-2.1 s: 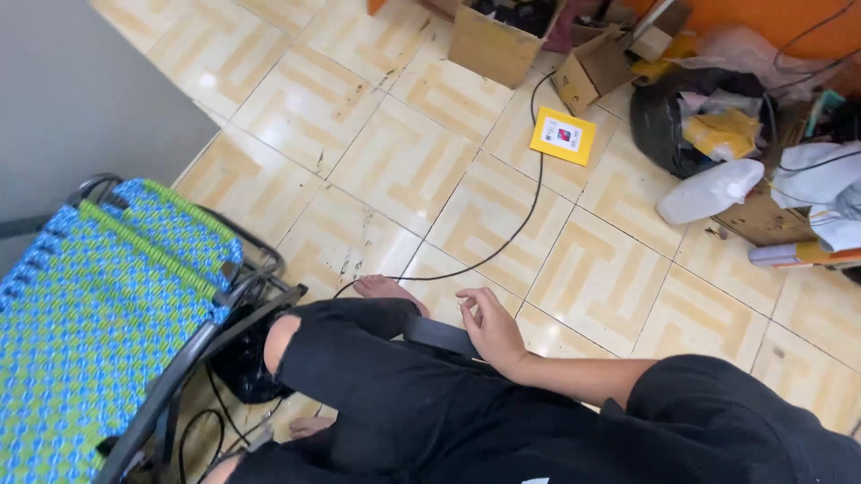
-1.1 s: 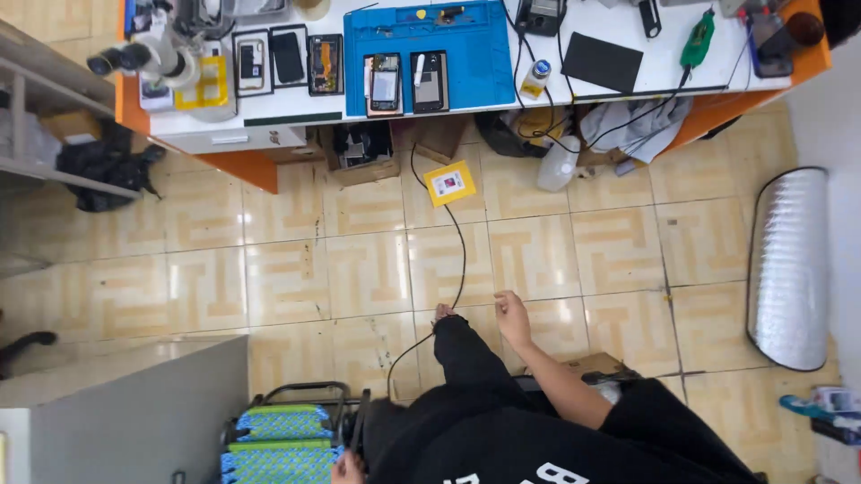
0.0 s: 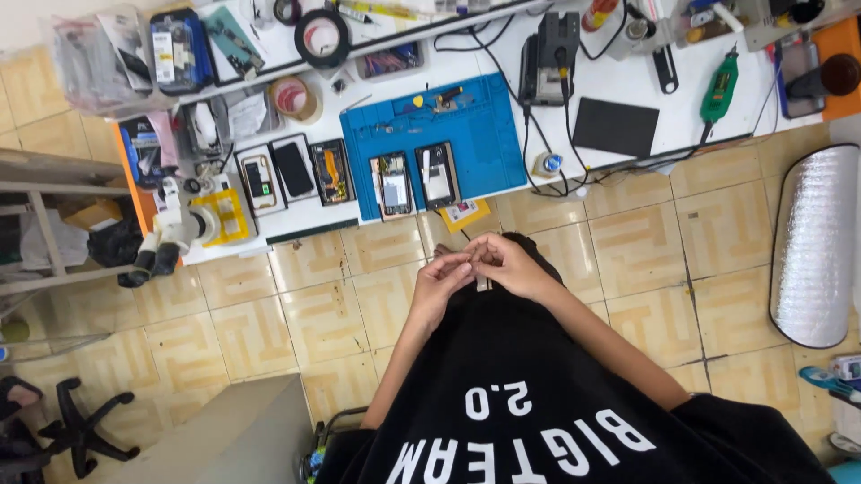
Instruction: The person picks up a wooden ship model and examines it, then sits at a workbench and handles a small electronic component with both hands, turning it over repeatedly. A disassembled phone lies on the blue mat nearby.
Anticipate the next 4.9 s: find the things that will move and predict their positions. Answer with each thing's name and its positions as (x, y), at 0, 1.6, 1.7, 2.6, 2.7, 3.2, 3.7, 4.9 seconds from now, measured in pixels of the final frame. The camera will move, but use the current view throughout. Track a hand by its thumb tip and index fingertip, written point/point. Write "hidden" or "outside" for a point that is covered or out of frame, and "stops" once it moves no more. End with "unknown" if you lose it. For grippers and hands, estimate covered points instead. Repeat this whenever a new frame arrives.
small dark component with copper wire: (472, 258) hidden hidden (421, 48) (423, 53) (427, 61) (431, 61) (445, 66)
left hand: (472, 265)/(468, 253) (455, 115)/(443, 110) (446, 99)/(434, 90) (433, 59)/(413, 47) (434, 63)/(411, 51) (437, 69)/(410, 59) (436, 66)/(414, 53) (446, 68)/(422, 51)

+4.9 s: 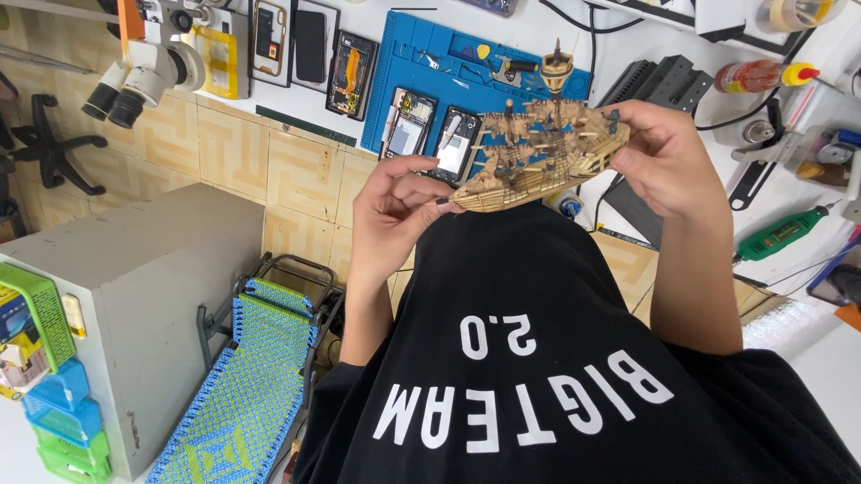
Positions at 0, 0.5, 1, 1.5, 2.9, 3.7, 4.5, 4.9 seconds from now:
wooden ship model: (545, 156) (552, 155) (560, 159) (574, 132) (555, 162) (541, 162) (535, 167) (534, 167)
small dark component with copper wire: (447, 203) (460, 225) (459, 249) (465, 230) (468, 242) (452, 218) stops
left hand: (447, 205)/(434, 167) (454, 225)/(439, 189) (454, 241)/(441, 209) (457, 238)/(457, 230) (463, 236)/(454, 224) (455, 219)/(423, 192) (451, 219)/(413, 187) (450, 219)/(410, 184)
right hand: (614, 158)/(586, 123) (600, 142)/(571, 125) (605, 134)/(562, 115) (608, 115)/(557, 101) (613, 130)/(576, 123) (612, 148)/(593, 131) (605, 154)/(588, 140) (601, 157)/(589, 138)

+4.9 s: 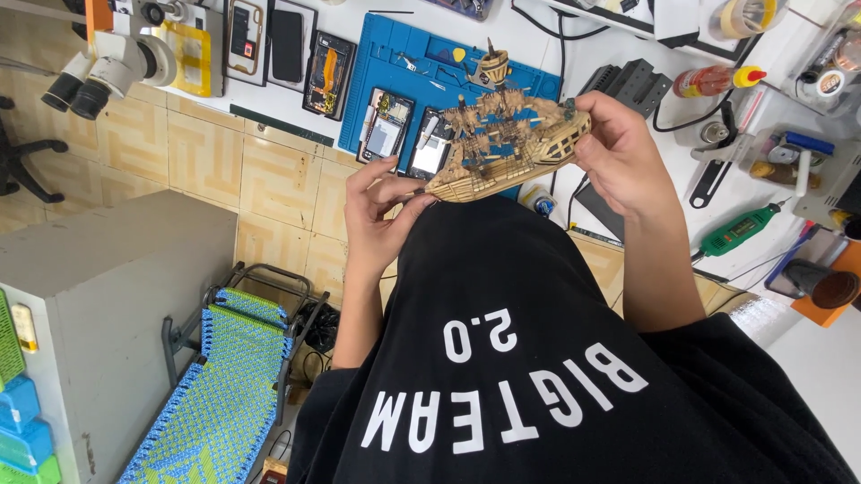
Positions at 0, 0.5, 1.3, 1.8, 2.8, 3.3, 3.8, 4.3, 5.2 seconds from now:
wooden ship model: (511, 147) (501, 145) (526, 174) (532, 173) (535, 183) (533, 184) (531, 179) (520, 160) (524, 123)
small dark component with copper wire: (428, 194) (418, 189) (429, 230) (436, 231) (438, 241) (437, 240) (437, 236) (433, 212) (431, 192)
left hand: (430, 197)/(391, 159) (426, 194)/(388, 154) (425, 231)/(411, 215) (432, 229)/(423, 220) (431, 247)/(428, 244) (429, 244)/(425, 242) (429, 238)/(424, 231) (431, 223)/(404, 188) (422, 193)/(389, 155)
right hand: (575, 134)/(562, 118) (563, 132)/(553, 117) (583, 174)/(565, 118) (591, 178)/(575, 120) (588, 186)/(570, 126) (588, 185)/(567, 126) (584, 181)/(565, 124) (576, 148)/(555, 110) (585, 123)/(576, 101)

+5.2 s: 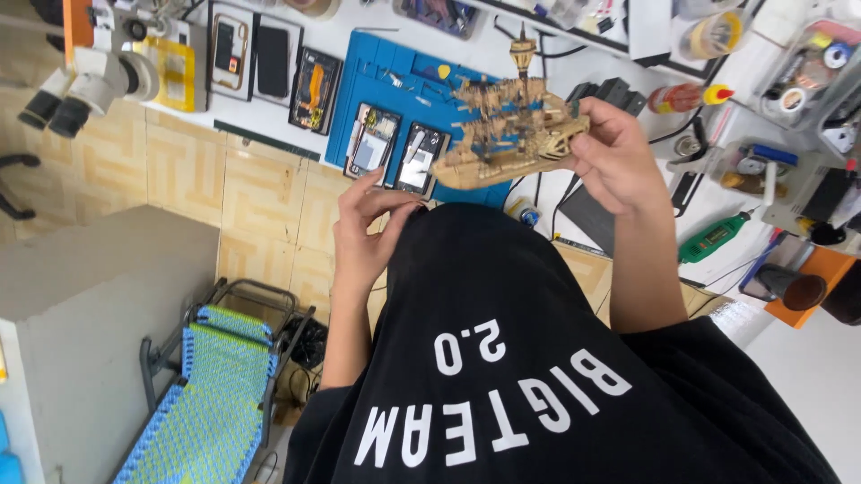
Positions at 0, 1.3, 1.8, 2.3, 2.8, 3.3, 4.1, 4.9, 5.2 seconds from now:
wooden ship model: (511, 137) hidden outside hidden hidden hidden hidden hidden hidden
small dark component with copper wire: (422, 204) hidden hidden outside outside outside hidden hidden hidden
left hand: (414, 205)/(381, 169) (372, 316)/(358, 312) (324, 327)/(301, 325) outside outside outside outside outside outside
right hand: (569, 137)/(560, 116) outside outside (237, 478)/(217, 478) outside outside (194, 425)/(198, 413) (245, 458)/(247, 457) (255, 456)/(256, 455)

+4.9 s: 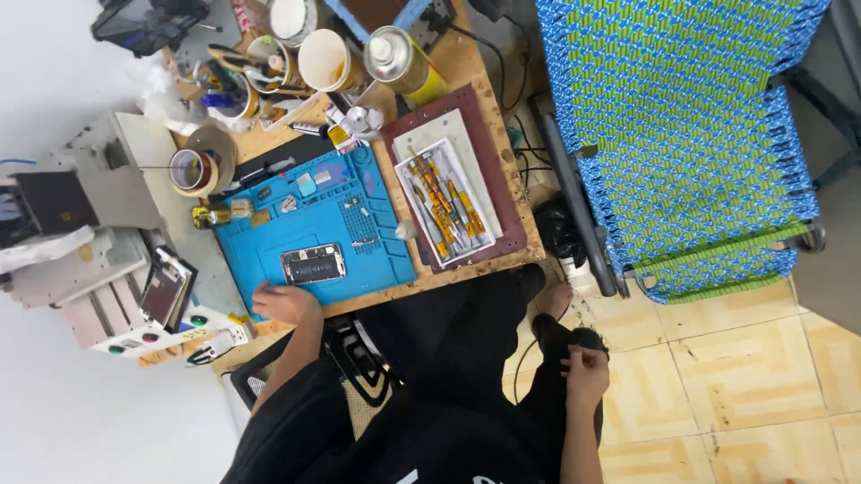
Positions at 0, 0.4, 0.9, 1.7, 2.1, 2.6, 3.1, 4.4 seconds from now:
small dark component with copper wire: hidden hidden hidden (451, 371) (325, 371) (309, 406) (332, 408) (336, 407)
left hand: (267, 291)/(266, 284) (267, 286)/(267, 283) (284, 304)/(277, 298) (403, 365)/(405, 363) (294, 388)/(292, 369) (308, 414)/(304, 403) (336, 407)/(334, 403) (338, 404)/(335, 403)
right hand: (578, 350)/(575, 354) (556, 289)/(554, 295) (498, 287)/(499, 289) (451, 379)/(461, 372) (331, 374)/(325, 382) (308, 396)/(311, 404) (332, 407)/(326, 415) (340, 407)/(336, 409)

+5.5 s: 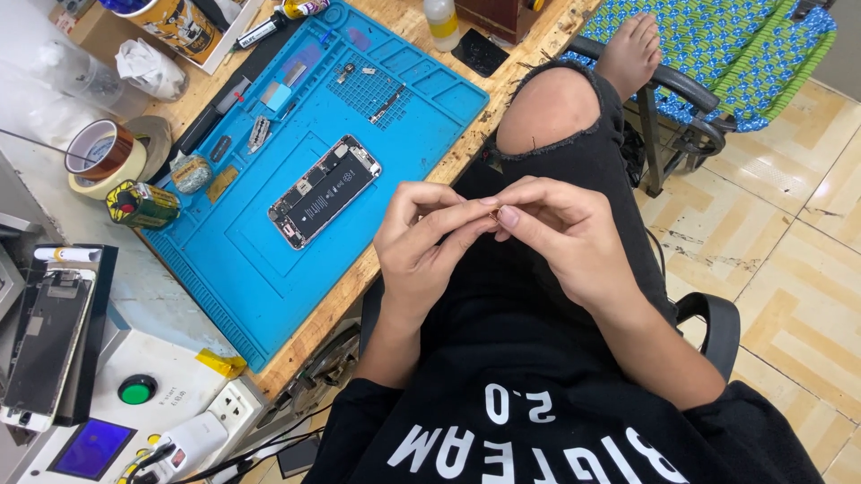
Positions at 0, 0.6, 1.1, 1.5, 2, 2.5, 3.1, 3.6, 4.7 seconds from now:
left hand: (489, 213)/(487, 197) (493, 215)/(495, 194) (497, 217)/(493, 196) (493, 217)/(489, 198) (497, 220)/(493, 203) (498, 223)/(494, 206) (501, 231)/(494, 208) (498, 237)/(493, 210) (504, 240)/(495, 218)
right hand: (504, 211)/(489, 207) (506, 213)/(487, 206) (507, 213)/(486, 205) (506, 212)/(499, 194) (501, 213)/(498, 198) (506, 208)/(505, 203) (503, 215)/(502, 216) (503, 219)/(498, 222) (506, 220)/(506, 224)

